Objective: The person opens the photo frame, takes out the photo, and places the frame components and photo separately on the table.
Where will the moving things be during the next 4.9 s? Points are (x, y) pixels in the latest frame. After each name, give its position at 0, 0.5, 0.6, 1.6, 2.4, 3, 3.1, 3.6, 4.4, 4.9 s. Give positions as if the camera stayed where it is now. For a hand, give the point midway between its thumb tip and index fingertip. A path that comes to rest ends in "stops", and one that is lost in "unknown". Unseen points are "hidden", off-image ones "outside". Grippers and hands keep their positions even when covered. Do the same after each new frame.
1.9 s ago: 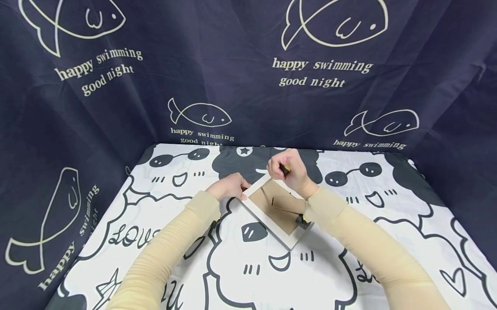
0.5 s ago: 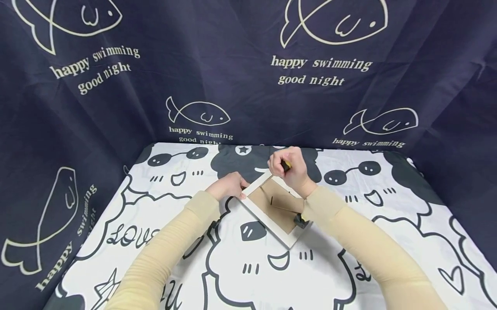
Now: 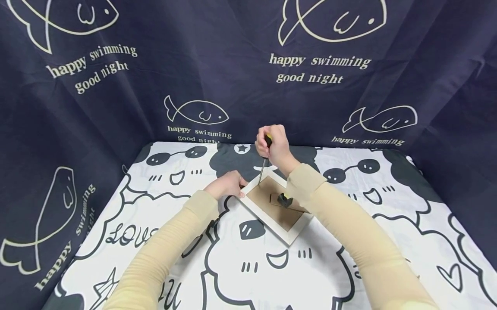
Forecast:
black and yellow screwdriver: (266, 153) (258, 146) (258, 146) (283, 170) (326, 163) (325, 189) (324, 192) (323, 197) stops
left hand: (251, 191) (251, 191) (251, 191) (249, 194) (245, 196) stops
right hand: (270, 137) (257, 124) (257, 124) (286, 161) (316, 168) (321, 195) (321, 199) (320, 206) stops

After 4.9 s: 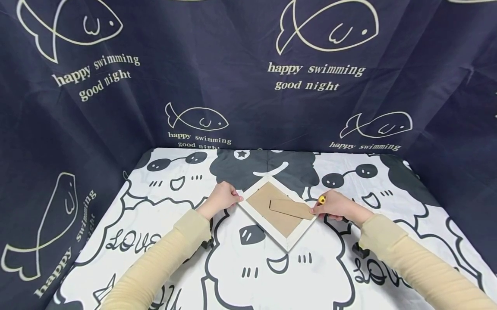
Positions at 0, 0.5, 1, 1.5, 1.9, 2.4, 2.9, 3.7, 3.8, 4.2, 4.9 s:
black and yellow screwdriver: (323, 201) (321, 204) (316, 209) (315, 213) (313, 215) (327, 235) (325, 235) (326, 209) (324, 207) (320, 208) (320, 209)
left hand: (243, 201) (243, 198) (242, 195) (243, 190) (244, 188) (247, 184) (250, 181) (248, 192) (248, 193) stops
right hand: (319, 213) (318, 217) (313, 224) (310, 228) (308, 231) (305, 235) (303, 235) (303, 203) (302, 200) (297, 200) (297, 204)

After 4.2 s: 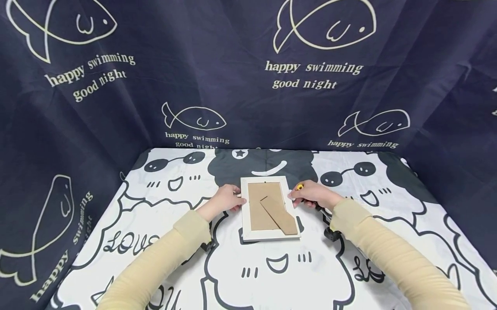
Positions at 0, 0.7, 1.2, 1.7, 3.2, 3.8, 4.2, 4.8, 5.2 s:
black and yellow screwdriver: (318, 207) (319, 208) (319, 209) (327, 201) hidden (356, 189) (357, 190) (361, 192) (361, 194)
left hand: (247, 197) (249, 196) (250, 196) (250, 198) (249, 196) (249, 196) (248, 192) (270, 193) (288, 212)
right hand: (296, 199) (296, 203) (297, 204) (310, 193) unknown

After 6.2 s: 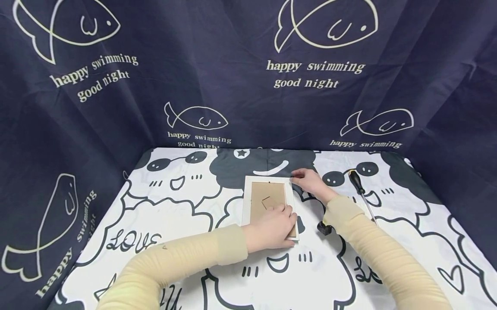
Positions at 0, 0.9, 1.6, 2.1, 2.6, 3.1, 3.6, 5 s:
photo frame with brown backing: (269, 207) (269, 206) (269, 207) (269, 205) (268, 204) (266, 202) (264, 201) (260, 194)
left hand: (300, 232) (300, 233) (300, 231) (299, 228) (294, 225) (289, 223) (289, 219) (281, 198)
right hand: (297, 176) (295, 179) (293, 178) (293, 176) (292, 175) (290, 171) (287, 167) (277, 161)

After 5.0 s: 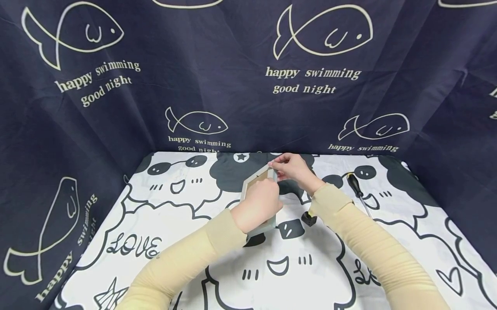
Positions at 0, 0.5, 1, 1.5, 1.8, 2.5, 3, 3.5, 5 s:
photo frame with brown backing: (259, 196) (259, 197) (257, 196) (254, 195) (252, 195) (245, 196) (242, 196) (248, 193) (266, 190)
left hand: (281, 200) (278, 197) (274, 195) (269, 192) (267, 194) (253, 188) (250, 185) (252, 183) (255, 175)
right hand: (276, 164) (275, 162) (276, 164) (270, 176) (266, 185) (260, 187) (258, 187) (259, 191) (291, 188)

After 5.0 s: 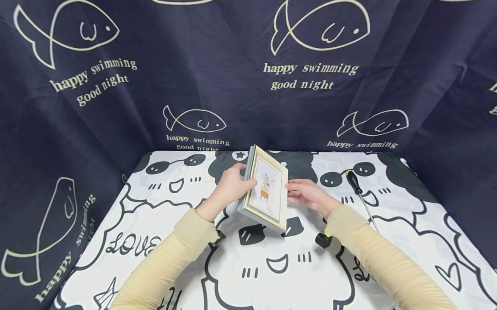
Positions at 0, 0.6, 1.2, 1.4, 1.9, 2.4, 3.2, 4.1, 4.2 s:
photo frame with brown backing: (266, 189) (271, 194) (274, 200) (274, 201) (272, 203) stops
left hand: (254, 173) (255, 184) (258, 194) (259, 198) (257, 202) (257, 203) (255, 204) stops
right hand: (290, 186) (297, 190) (300, 191) (299, 190) (296, 191) stops

